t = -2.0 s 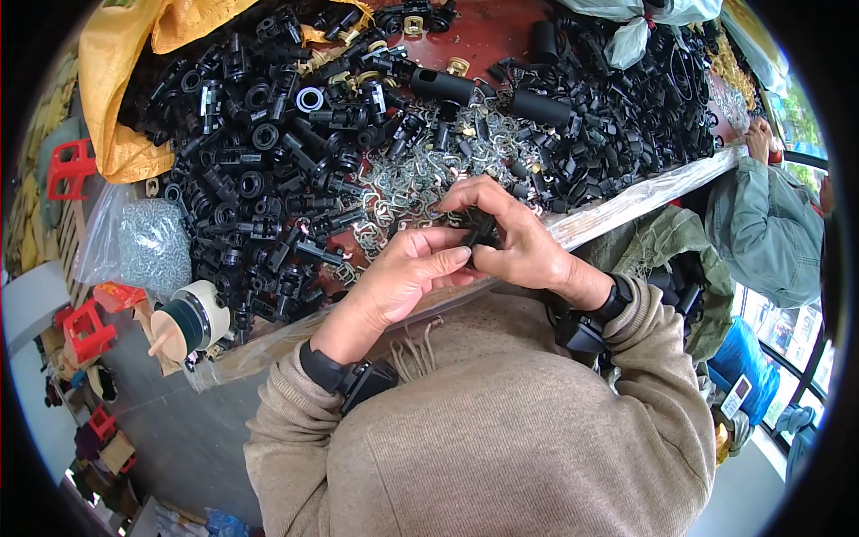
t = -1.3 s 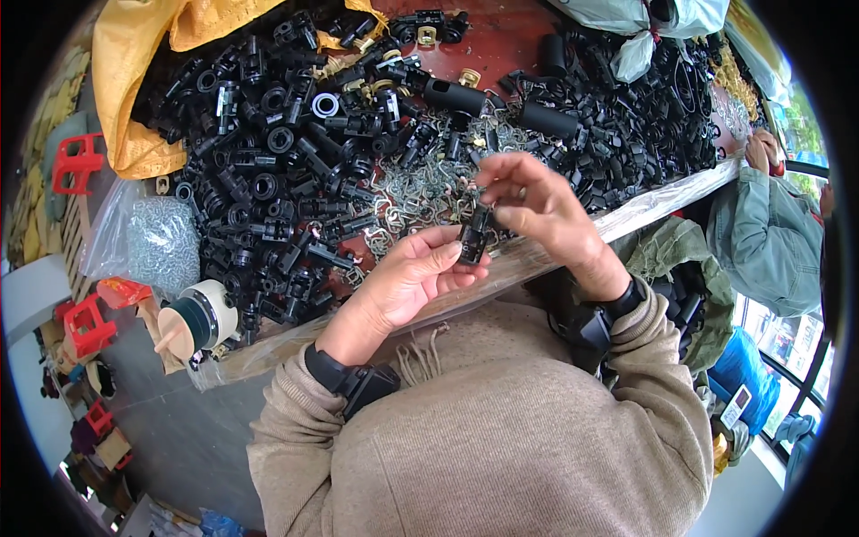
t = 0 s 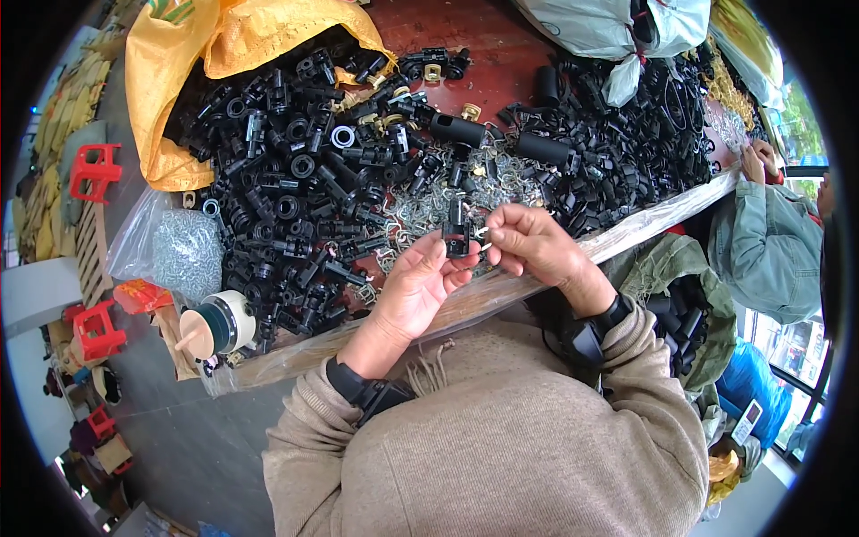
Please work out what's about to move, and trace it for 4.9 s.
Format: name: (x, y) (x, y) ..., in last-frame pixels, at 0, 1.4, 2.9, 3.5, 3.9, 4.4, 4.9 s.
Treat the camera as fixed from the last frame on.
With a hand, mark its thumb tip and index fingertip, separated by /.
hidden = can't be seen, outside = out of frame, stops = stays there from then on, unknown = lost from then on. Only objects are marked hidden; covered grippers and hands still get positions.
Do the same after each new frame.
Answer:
black plastic latch core: (456, 228) (454, 230) (453, 227) (476, 239) (480, 243) (473, 239) (464, 241)
bent silver wire spring: (481, 234) (472, 250) (477, 239) (485, 253) hidden hidden hidden
left hand: (440, 243)/(462, 236) (435, 237)/(454, 236) (440, 243)/(454, 240) (457, 258)/(471, 247) (462, 265)/(474, 255) (458, 260)/(470, 253) (448, 255)/(455, 246)
right hand: (494, 229)/(491, 237) (485, 262)/(487, 253) (489, 244)/(492, 249) (491, 254)/(493, 248) (491, 270)/(495, 264) (494, 238)/(502, 229) (492, 125)/(486, 118)

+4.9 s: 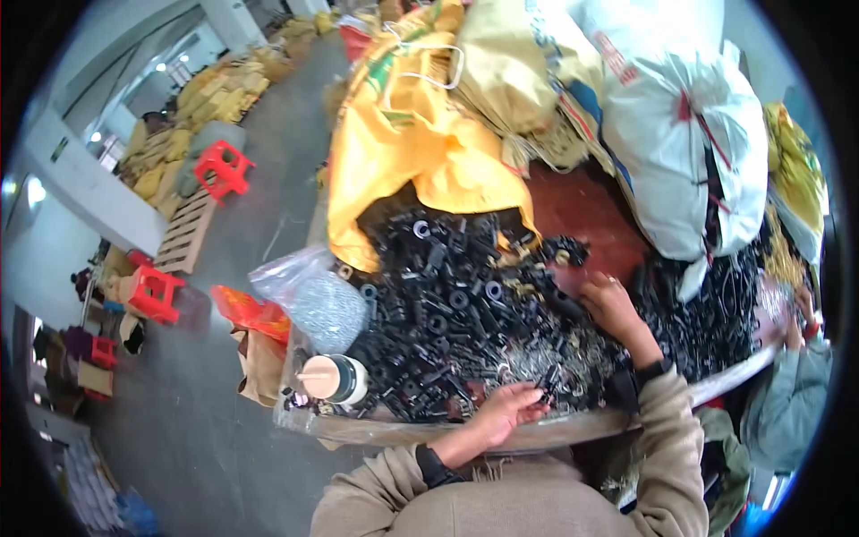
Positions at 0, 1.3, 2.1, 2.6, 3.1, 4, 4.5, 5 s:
black plastic latch core: (548, 385) (556, 394) (513, 367) (517, 375) (544, 380) (545, 368) (536, 367) (532, 363)
brass clip: hidden (562, 389) (509, 374) (523, 377) (541, 380) (538, 378) (525, 374) (523, 372)
left hand: (533, 392)/(540, 387) (548, 390)/(553, 388) (500, 368)/(512, 373) (516, 373)/(525, 377) (531, 372)/(539, 373) (531, 378)/(537, 377) (522, 370)/(530, 376) (519, 369)/(528, 368)
right hand: (590, 302)/(587, 295) (560, 392)/(564, 383) (585, 376)/(590, 368) (566, 348)/(569, 343) (564, 369)/(559, 355) (536, 389)/(551, 365) (580, 360)/(585, 339) (620, 314)/(632, 294)

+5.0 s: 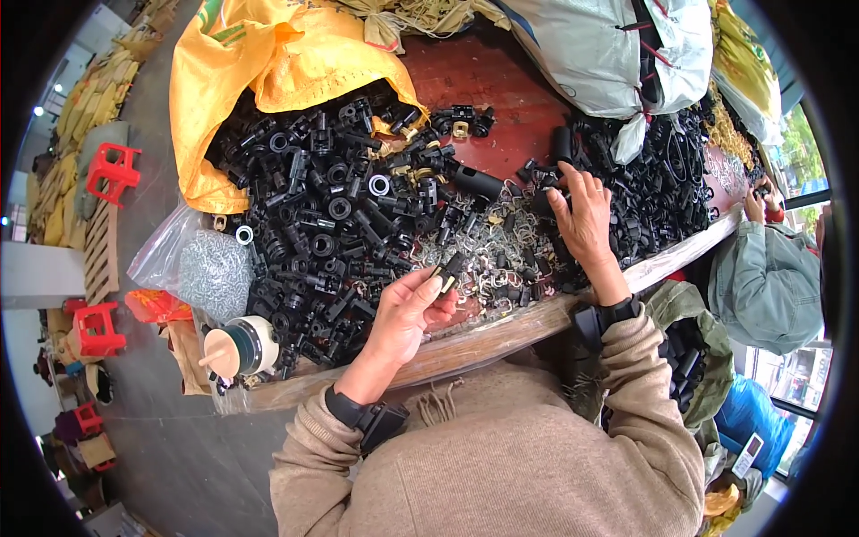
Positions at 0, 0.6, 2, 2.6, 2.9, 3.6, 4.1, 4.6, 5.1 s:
black plastic latch core: (451, 268) (414, 237) (410, 218) (428, 226) (434, 224) (452, 258) (458, 268) (452, 262) (430, 269)
black plastic latch core: hidden hidden hidden hidden hidden (476, 276) (479, 279) (469, 272) (451, 286)
brass clip: (444, 281) (414, 249) (413, 231) (429, 241) (436, 240) (448, 271) (453, 285) (450, 277) (432, 279)
left hand: (436, 280)/(449, 275) (418, 252)/(410, 232) (410, 236)/(401, 219) (424, 244)/(420, 229) (430, 244)/(428, 221) (437, 281)/(455, 243) (439, 296)/(462, 251) (433, 284)/(461, 250) (412, 281)/(439, 267)
right hand: (550, 191)/(561, 166) (484, 227)/(481, 220) (468, 224)/(470, 215) (483, 254)/(482, 235) (483, 259)/(482, 242) (503, 281)/(497, 214) (493, 283)/(483, 220) (472, 292)/(463, 247) (464, 319)/(462, 257)

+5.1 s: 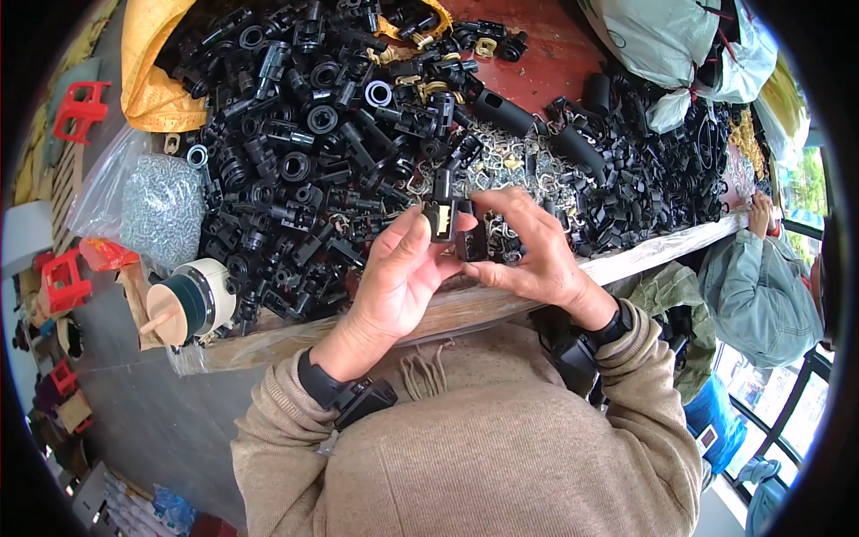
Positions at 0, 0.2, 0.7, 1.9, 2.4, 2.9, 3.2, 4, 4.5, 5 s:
black plastic latch core: (442, 208) (420, 218) (375, 207) (396, 206) (448, 232) (478, 280) (472, 274) (475, 294) hidden hidden
black plastic latch core: (471, 235) (467, 238) (454, 231) stops
black cylindrical sleeve: (578, 149) (578, 149) (578, 149) (584, 152) (666, 192) (520, 304) (511, 294) (506, 320) (514, 320) hidden
brass clip: (442, 222) (418, 231) (374, 220) (389, 222) (431, 246) (478, 278) (473, 271) hidden hidden hidden
left hand: (418, 222)/(451, 205) (401, 230)/(424, 218) (354, 221)/(381, 214) (370, 222)/(394, 209) (421, 246)/(440, 220) (486, 293)/(492, 261) (485, 283)/(488, 254) (484, 324)/(478, 239) (490, 322)/(469, 233) (427, 259)/(428, 232)
right hand: (473, 275)/(480, 196) (466, 279)/(469, 208) (459, 265)/(465, 200) (591, 183)/(599, 147) (691, 179)/(660, 148) (544, 282)/(504, 247) (535, 259)/(494, 244) (504, 378)/(469, 271) (510, 375)/(491, 293) (643, 322)/(660, 301)

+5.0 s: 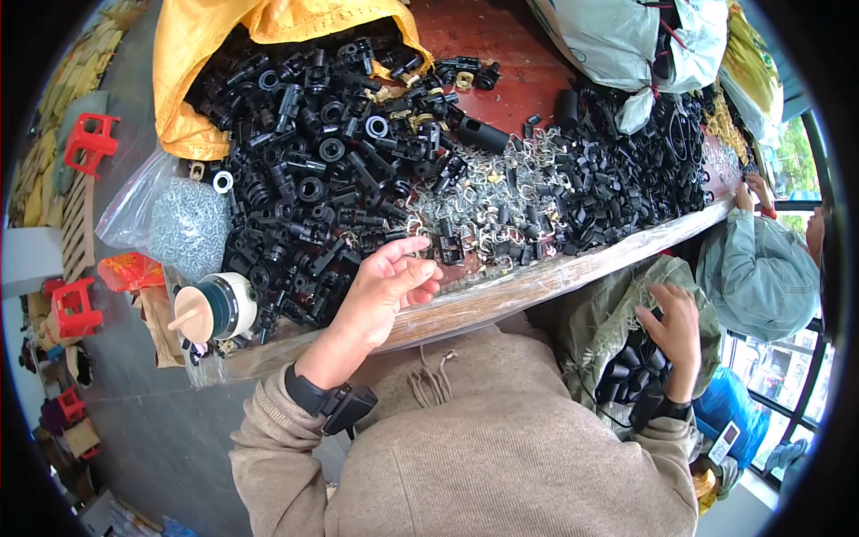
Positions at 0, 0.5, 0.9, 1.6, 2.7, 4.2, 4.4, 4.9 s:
black plastic latch core: (448, 244) (449, 235) (446, 243) (414, 256) (445, 242) (457, 254) (440, 244) (439, 245)
bent silver wire spring: hidden hidden hidden hidden (480, 214) (465, 267) hidden hidden
left hand: (428, 263)/(428, 243) (431, 268)/(432, 254) (436, 256)/(442, 247) (406, 253)/(420, 242) (431, 241)/(444, 228) (449, 269)/(461, 260) (436, 262)/(448, 249) (430, 260)/(442, 248)
right hand: (636, 310)/(651, 289) (467, 273)/(463, 258) (470, 280)/(469, 269) (473, 193)/(475, 187) (495, 212)/(489, 214) (470, 273)/(476, 270) (469, 179)/(464, 165) (479, 157)/(461, 136)

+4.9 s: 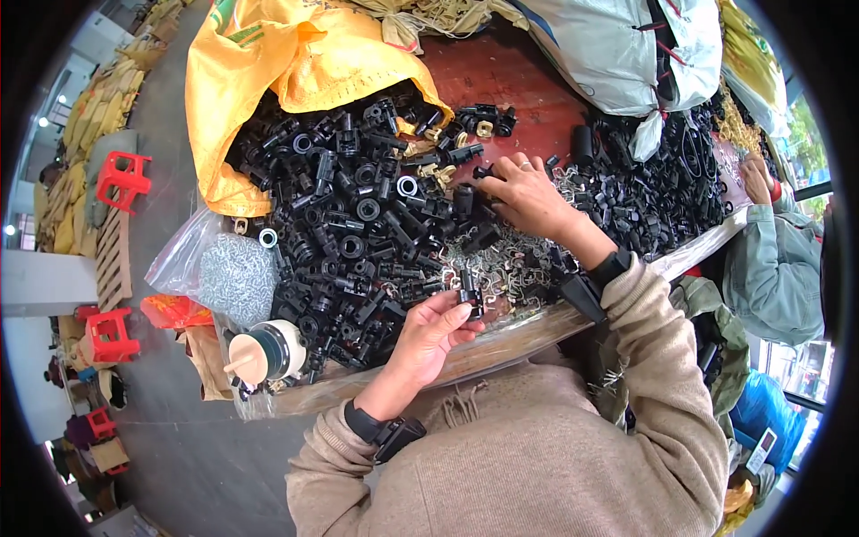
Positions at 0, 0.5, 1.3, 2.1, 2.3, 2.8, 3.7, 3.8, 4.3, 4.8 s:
black plastic latch core: (470, 294) (477, 289) (483, 288) (482, 292) (488, 297) stops
brass clip: hidden (526, 232) (512, 272) (488, 304) (490, 305) (492, 307) (488, 311) stops
left hand: (462, 308)/(473, 296) (471, 304)/(482, 291) (481, 302)/(489, 283) (474, 306)/(487, 295) (478, 310)/(491, 303) (479, 310)/(490, 307) (471, 308)/(485, 310) stops
right hand: (502, 204)/(483, 186) (532, 244)/(523, 224) (515, 268)/(509, 272) (501, 290)/(496, 301) (496, 293)/(497, 301) (500, 298)/(506, 301) (497, 307)/(506, 304) stops

